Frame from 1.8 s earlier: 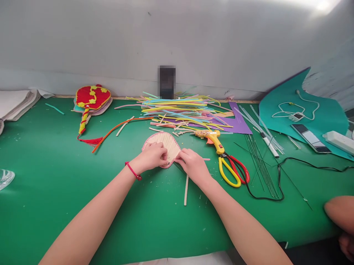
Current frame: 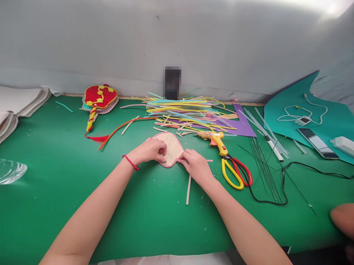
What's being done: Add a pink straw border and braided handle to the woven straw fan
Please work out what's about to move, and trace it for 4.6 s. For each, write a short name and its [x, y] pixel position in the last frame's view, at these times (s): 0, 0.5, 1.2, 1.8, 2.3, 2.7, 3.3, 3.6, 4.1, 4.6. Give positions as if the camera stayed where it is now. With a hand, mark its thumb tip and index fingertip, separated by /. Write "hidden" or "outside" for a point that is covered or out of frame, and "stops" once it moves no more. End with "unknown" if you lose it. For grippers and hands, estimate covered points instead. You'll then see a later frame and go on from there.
woven straw fan with pink border: [166, 149] [167, 149] [167, 149] [167, 149] [167, 149] [166, 149] [165, 148] [168, 145] [168, 143] [167, 139]
left hand: [167, 160]/[162, 156] [165, 160]/[161, 158] [173, 163]/[163, 159] [173, 160]/[164, 159] [170, 157]/[164, 158] [171, 157]/[164, 158] [154, 138]/[150, 144] [163, 139]/[160, 137] [163, 137]/[167, 139] [173, 154]/[173, 145]

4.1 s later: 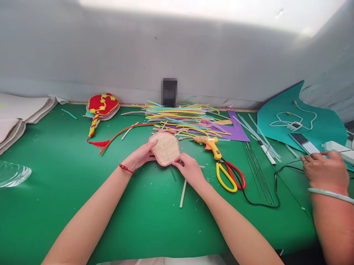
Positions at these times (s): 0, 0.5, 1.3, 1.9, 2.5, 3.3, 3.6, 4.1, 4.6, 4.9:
woven straw fan with pink border: [165, 148] [164, 144] [159, 142] [158, 142] [158, 140] [153, 138] [154, 141] [163, 152] [165, 156] [158, 167]
short beige straw strip: [184, 190] [184, 190] [184, 190] [184, 190] [168, 206] [149, 194] stops
left hand: [160, 142]/[164, 144] [169, 158]/[169, 150] [168, 159]/[169, 147] [168, 158]/[168, 146] [171, 157]/[170, 148] [168, 156]/[168, 150] [167, 156]/[168, 154] [179, 173]/[183, 168] [175, 153]/[181, 136] [170, 161]/[175, 156]
right hand: [174, 162]/[175, 165] [173, 160]/[173, 164] [175, 160]/[173, 161] [174, 158]/[173, 159] [169, 160]/[170, 159] [170, 158]/[168, 161] [170, 158]/[169, 159] [180, 151]/[179, 153] [181, 153]/[179, 156] [178, 160]/[175, 164]

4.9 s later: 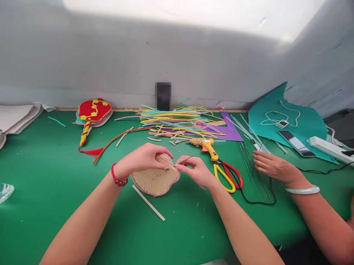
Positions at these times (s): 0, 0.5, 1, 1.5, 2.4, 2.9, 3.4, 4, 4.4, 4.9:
woven straw fan with pink border: [156, 174] [158, 173] [159, 171] [162, 171] [165, 170] [165, 172] [162, 175] [155, 178] [145, 190] [146, 193]
left hand: [168, 167]/[173, 161] [169, 162]/[168, 161] [171, 159]/[172, 157] [173, 156]/[174, 158] [175, 155]/[173, 155] [177, 158]/[177, 158] [176, 159]/[177, 161] [165, 161]/[168, 163] [155, 166]/[159, 166] [155, 167]/[159, 169]
right hand: [176, 165]/[174, 169] [175, 160]/[173, 160] [176, 159]/[174, 160] [180, 161]/[177, 161] [183, 157]/[183, 157] [185, 156]/[183, 158] [179, 158]/[176, 160] [162, 155]/[160, 152] [151, 161]/[150, 143] [150, 165]/[161, 135]

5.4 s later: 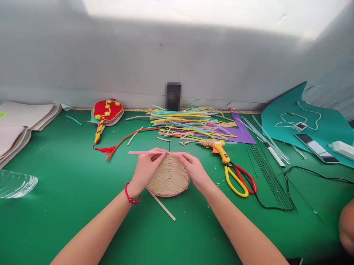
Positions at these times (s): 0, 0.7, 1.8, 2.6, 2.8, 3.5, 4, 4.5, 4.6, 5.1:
woven straw fan with pink border: [168, 177] [177, 174] [180, 175] [191, 204] [197, 212] [194, 207] [190, 184] [188, 179] [188, 179] [190, 206]
left hand: [169, 153]/[171, 155] [177, 154]/[181, 155] [175, 151]/[173, 156] [189, 166]/[183, 170] [190, 172]/[185, 174] [177, 176]/[178, 179] [182, 168]/[186, 172] [176, 151]/[178, 156] [177, 151]/[177, 157] [181, 163]/[179, 163]
right hand: [177, 152]/[171, 153] [183, 154]/[180, 156] [186, 154]/[184, 155] [191, 162]/[188, 166] [191, 171]/[187, 175] [182, 186]/[180, 189] [187, 160]/[185, 161] [192, 154]/[190, 154] [192, 155]/[190, 155] [180, 180]/[178, 180]

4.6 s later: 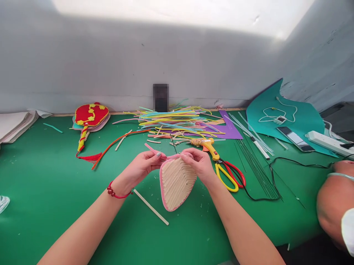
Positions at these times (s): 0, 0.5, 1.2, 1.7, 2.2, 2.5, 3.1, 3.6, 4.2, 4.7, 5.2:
woven straw fan with pink border: [178, 182] [179, 210] [179, 203] [176, 186] [178, 202] [187, 213] [178, 184] [177, 183] [177, 185] [174, 185] [184, 210]
left hand: [164, 153]/[166, 159] [169, 165]/[168, 165] [170, 172]/[171, 177] [160, 148]/[160, 151] [165, 157]/[164, 158] [169, 173]/[169, 176] [167, 158]/[168, 162] [159, 154]/[164, 158] [160, 157]/[163, 163] [159, 148]/[157, 154] [166, 169]/[167, 171]
right hand: [180, 157]/[179, 157] [169, 184]/[168, 183] [167, 176]/[166, 179] [174, 160]/[173, 160] [172, 171]/[171, 172] [171, 190]/[169, 192] [175, 159]/[174, 160] [175, 159]/[174, 160] [173, 161]/[172, 161] [173, 161]/[173, 161] [170, 188]/[167, 190]

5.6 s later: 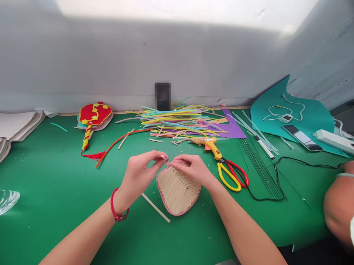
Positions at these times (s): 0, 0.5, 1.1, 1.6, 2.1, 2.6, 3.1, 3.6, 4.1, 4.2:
woven straw fan with pink border: [179, 189] [175, 187] [183, 200] [183, 184] [184, 198] [186, 192] [181, 191] [184, 194] [178, 190] [179, 195]
left hand: [166, 160]/[168, 161] [160, 148]/[160, 150] [167, 164]/[168, 166] [161, 151]/[160, 152] [163, 160]/[162, 162] [164, 160]/[163, 163] [161, 154]/[160, 156] [162, 157]/[161, 161] [161, 155]/[162, 157] [161, 159]/[161, 161]
right hand: [172, 165]/[170, 166] [176, 160]/[175, 160] [172, 175]/[170, 177] [178, 159]/[177, 159] [176, 169]/[175, 168] [175, 168]/[173, 171] [177, 162]/[176, 161] [173, 170]/[171, 172] [176, 164]/[175, 164] [175, 168]/[173, 168]

